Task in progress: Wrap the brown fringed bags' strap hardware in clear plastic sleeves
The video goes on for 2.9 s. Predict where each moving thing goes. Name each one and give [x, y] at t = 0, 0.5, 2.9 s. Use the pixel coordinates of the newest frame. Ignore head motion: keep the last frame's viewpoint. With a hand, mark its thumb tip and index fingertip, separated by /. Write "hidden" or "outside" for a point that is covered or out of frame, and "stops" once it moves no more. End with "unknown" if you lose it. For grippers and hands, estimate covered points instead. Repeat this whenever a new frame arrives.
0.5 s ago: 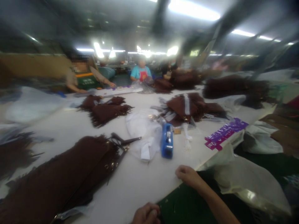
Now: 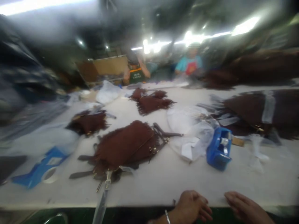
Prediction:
left hand: [207, 198]/[207, 203] [197, 194]/[202, 198] [118, 161]/[123, 160]

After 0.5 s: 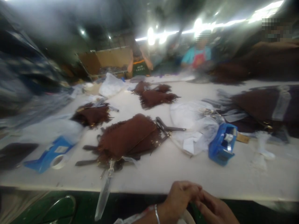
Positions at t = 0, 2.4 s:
left hand: [197, 186]/[201, 190] [121, 151]/[125, 150]

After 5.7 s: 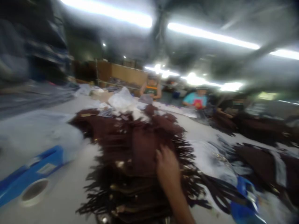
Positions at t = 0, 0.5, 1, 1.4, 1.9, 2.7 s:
stack of brown fringed bags: hidden [134, 178] [134, 185] [138, 186] [143, 182] [151, 183]

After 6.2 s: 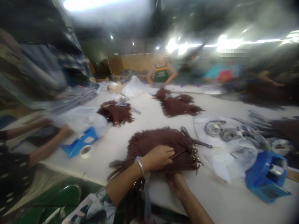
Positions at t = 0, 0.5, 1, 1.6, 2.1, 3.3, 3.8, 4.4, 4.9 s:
left hand: [172, 162]/[175, 155] [138, 171]/[139, 158] [146, 169]/[141, 152] [152, 172]/[147, 153] [142, 166]/[141, 157] [154, 161]/[157, 158] [156, 169]/[162, 160] [157, 169]/[159, 163] [156, 168]/[158, 166]

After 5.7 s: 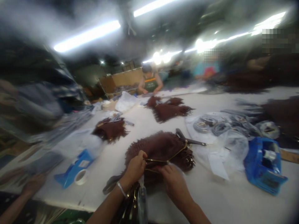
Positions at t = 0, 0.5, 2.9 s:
stack of brown fringed bags: [158, 154] [159, 154] [171, 144]
left hand: [143, 162]/[146, 158] [152, 167]/[151, 162] unknown
right hand: [165, 175]/[157, 168] [163, 161]/[157, 158] outside

